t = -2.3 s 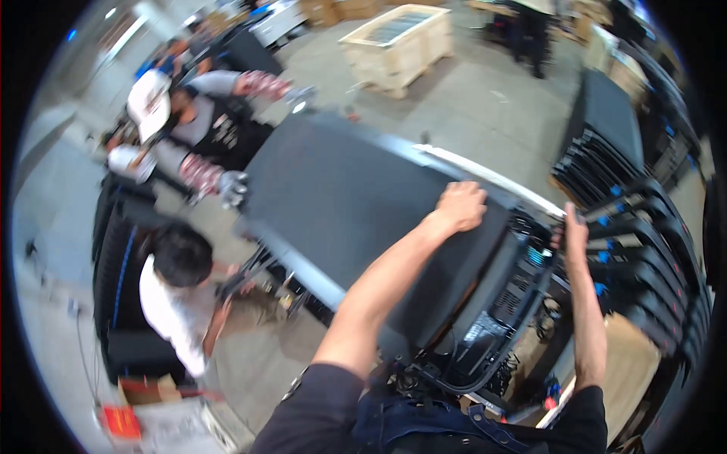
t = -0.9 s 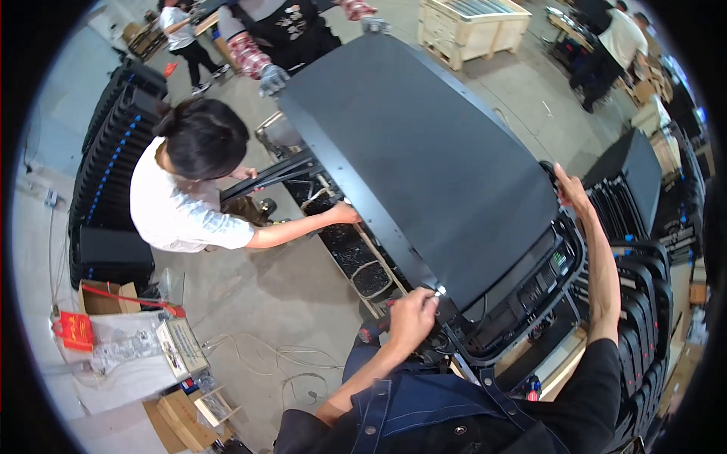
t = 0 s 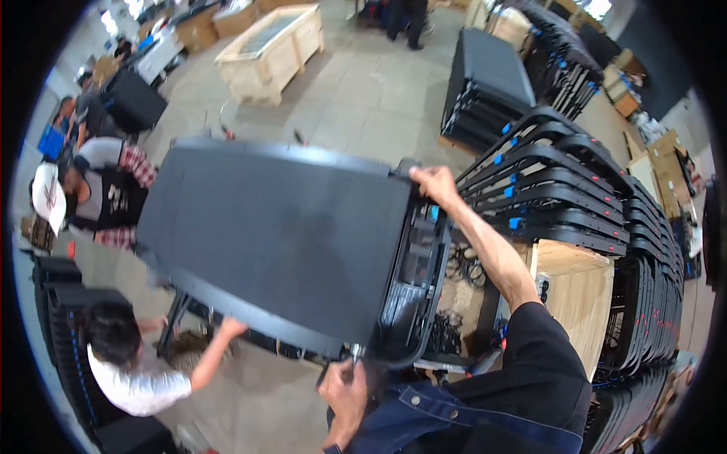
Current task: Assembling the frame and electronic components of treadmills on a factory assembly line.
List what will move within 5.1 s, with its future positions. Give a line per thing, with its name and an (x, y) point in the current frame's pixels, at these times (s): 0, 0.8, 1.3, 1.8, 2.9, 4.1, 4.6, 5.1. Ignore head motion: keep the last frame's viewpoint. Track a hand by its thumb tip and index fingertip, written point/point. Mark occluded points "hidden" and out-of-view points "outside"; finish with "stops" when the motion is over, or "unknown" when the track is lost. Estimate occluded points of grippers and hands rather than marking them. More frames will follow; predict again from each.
black treadmill deck: (290, 244) (297, 237) (292, 222) stops
small black bolt: hidden hidden hidden hidden (406, 357) (375, 345) (379, 344) hidden
left hand: (358, 363)/(351, 364) (362, 347)/(352, 342) (357, 344)/(347, 343) (367, 350)/(358, 344) (242, 308)/(246, 311) (352, 334)/(365, 334) (361, 344)/(364, 335) (356, 343)/(357, 335)
right hand: (413, 169)/(420, 182) (450, 187)/(449, 186) (416, 333)/(417, 330) (466, 322)/(463, 322) (404, 351)/(406, 350) (382, 355)/(384, 355) (380, 363)/(380, 351) (448, 363)/(457, 355)

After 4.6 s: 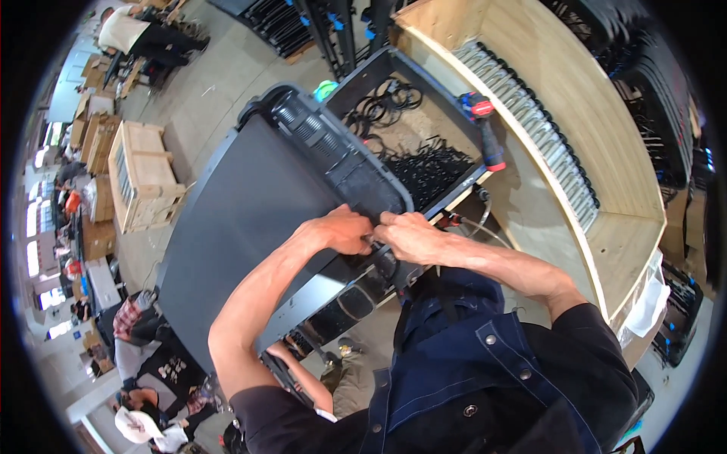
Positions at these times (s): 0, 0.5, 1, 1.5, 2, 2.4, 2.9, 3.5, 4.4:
blue and red cordless drill: (484, 123) (484, 123) (491, 125) (487, 205) (483, 201) (476, 191) (461, 183) (456, 174) (474, 103)
left hand: (365, 252)/(362, 243) (361, 256)/(357, 249) (361, 257)/(359, 255) (361, 258)/(360, 256) (363, 258)/(360, 255) (364, 260)/(361, 255) (365, 262)/(368, 241) (304, 274)/(281, 272) (310, 265)/(287, 267)
right hand: (396, 248)/(384, 239) (447, 183)/(445, 169) (483, 143)/(488, 126) (483, 230)/(473, 211) (481, 230)/(470, 209) (479, 220)/(473, 210) (471, 213)/(459, 203) (465, 207)/(449, 197) (467, 110)/(471, 97)

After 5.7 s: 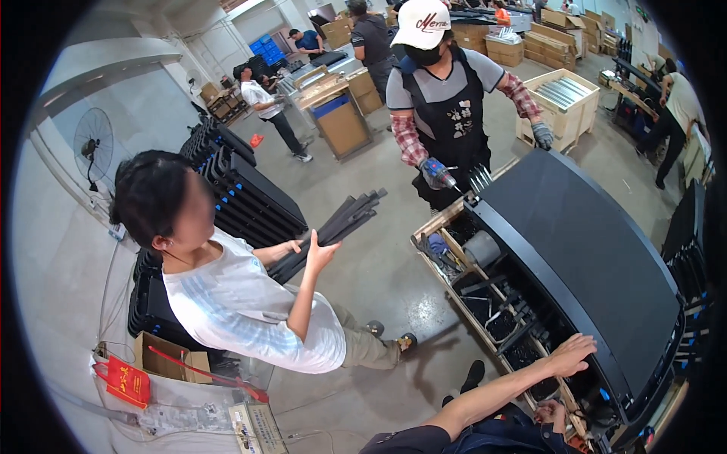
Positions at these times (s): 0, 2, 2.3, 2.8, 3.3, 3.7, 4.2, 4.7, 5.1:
dark gray foam strip: hidden (513, 330) (513, 330) (524, 331) (532, 324) (535, 327) (533, 320) stops
left hand: (583, 368)/(593, 351) (561, 354)/(560, 353) (491, 348)/(487, 357) (500, 354)/(500, 360) (508, 351)/(514, 355) (511, 363)/(510, 365) (515, 351)/(510, 346) (502, 349)/(498, 346) (507, 350)/(505, 351)
right hand: (542, 409)/(542, 406) (523, 394)/(525, 389) (519, 391)/(520, 390) (507, 380)/(510, 378) (521, 343)/(518, 343) (520, 345)/(518, 347) (547, 333)/(547, 338) (552, 340)/(547, 341) (543, 341)/(535, 344)

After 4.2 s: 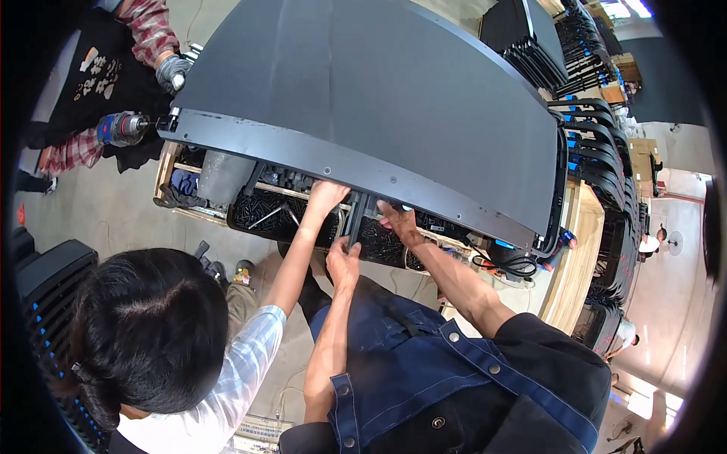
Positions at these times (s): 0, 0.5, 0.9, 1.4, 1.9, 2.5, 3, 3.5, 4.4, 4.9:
dark gray foam strip: (356, 224) (350, 225) (351, 225) (351, 225) (351, 225) (351, 225) (351, 225) (351, 225) (351, 225) (344, 235)
dark gray foam strip: hidden hidden (380, 222) (370, 220) (320, 236) (311, 226) (280, 225) (196, 330) hidden hidden
left hand: (356, 245)/(346, 241) (339, 250)/(332, 246) (346, 253)/(344, 251) (364, 237)/(364, 240) (316, 275)/(327, 278) (313, 280)/(325, 289) (269, 239)/(268, 233) (256, 336)/(251, 335) (395, 252)/(390, 242) (339, 250)/(348, 254)
right hand: (380, 202)/(383, 201) (392, 207)/(386, 210) (383, 222)/(374, 225) (360, 270)/(359, 268) (377, 238)/(375, 241) (397, 212)/(399, 209) (372, 208)/(375, 205) (381, 211)/(377, 209) (385, 277)/(374, 274) (378, 205)/(384, 204)

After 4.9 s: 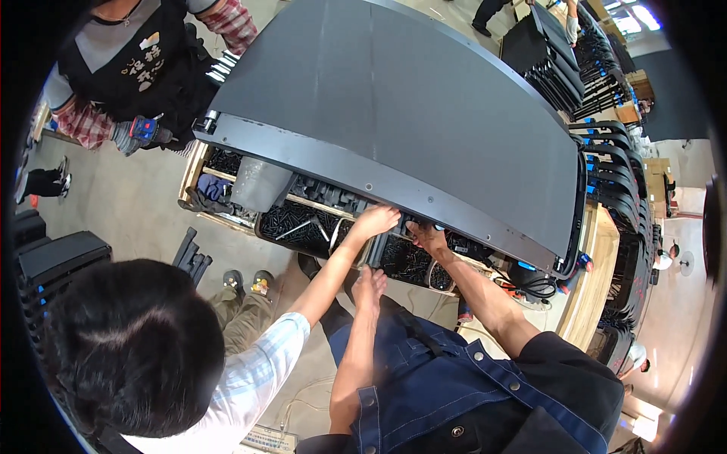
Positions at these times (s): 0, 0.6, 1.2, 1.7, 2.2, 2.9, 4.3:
black treadmill deck: (403, 125) (403, 125) (463, 147) (470, 158) (472, 161) (448, 163) (428, 137)
left hand: (367, 266)/(375, 271) (372, 267)/(372, 269) (378, 180)/(372, 179) (372, 175)/(378, 170) (383, 166)/(381, 159) (362, 180)/(361, 176) (397, 180)/(388, 178)
right hand: (407, 223)/(413, 224) (418, 240)/(418, 240) (446, 203)/(428, 196) (420, 230)/(401, 230) (433, 321)/(427, 320) (436, 240)/(440, 233) (485, 248)/(481, 247)

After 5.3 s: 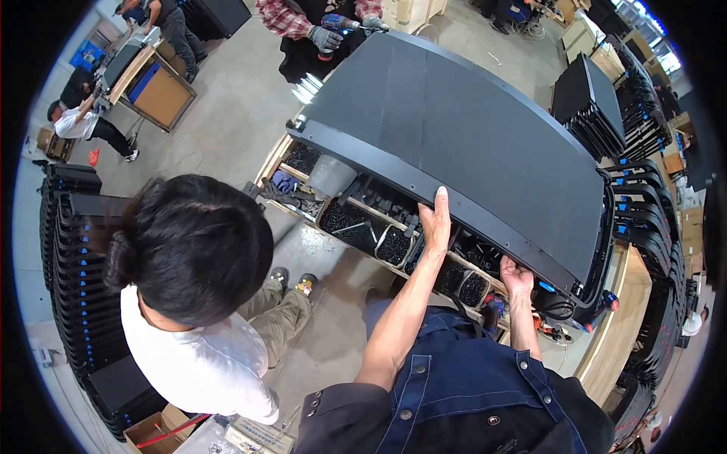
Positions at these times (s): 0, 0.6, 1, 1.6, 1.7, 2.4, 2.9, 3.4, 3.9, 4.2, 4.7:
left hand: (444, 191)/(436, 185) (442, 294)/(433, 297) (418, 228)/(414, 220) (433, 219)/(425, 211) (436, 217)/(424, 210) (412, 237)/(412, 237) (423, 264)/(415, 264) (417, 262)/(428, 267) (434, 259)/(433, 257) (459, 261)/(453, 257) (455, 253)/(448, 250)

